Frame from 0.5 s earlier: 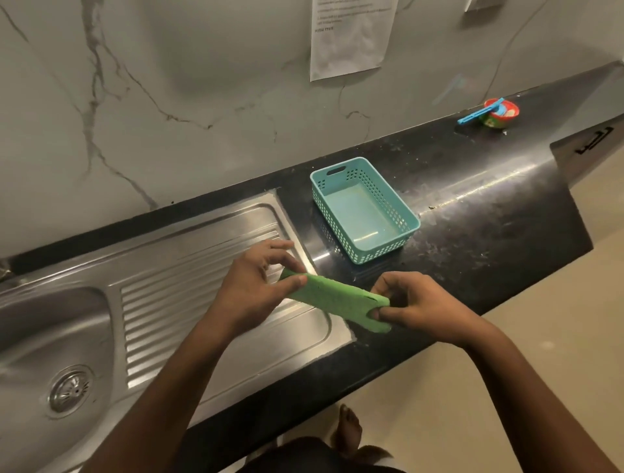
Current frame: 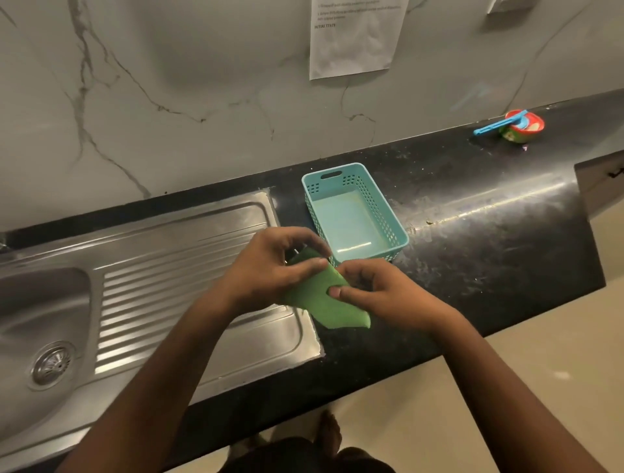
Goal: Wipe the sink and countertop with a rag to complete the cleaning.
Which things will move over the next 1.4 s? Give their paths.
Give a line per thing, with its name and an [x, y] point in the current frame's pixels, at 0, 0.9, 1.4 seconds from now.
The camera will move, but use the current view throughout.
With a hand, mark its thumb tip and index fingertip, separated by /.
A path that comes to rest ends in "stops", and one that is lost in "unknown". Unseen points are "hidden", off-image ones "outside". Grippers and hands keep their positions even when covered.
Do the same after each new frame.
green rag: [324, 293] [352, 213] [350, 227]
left hand: [325, 261]/[329, 253] [323, 253]/[321, 239] [282, 265]/[281, 249]
right hand: [334, 288]/[326, 283] [352, 192]/[342, 181] [355, 219]/[355, 197]

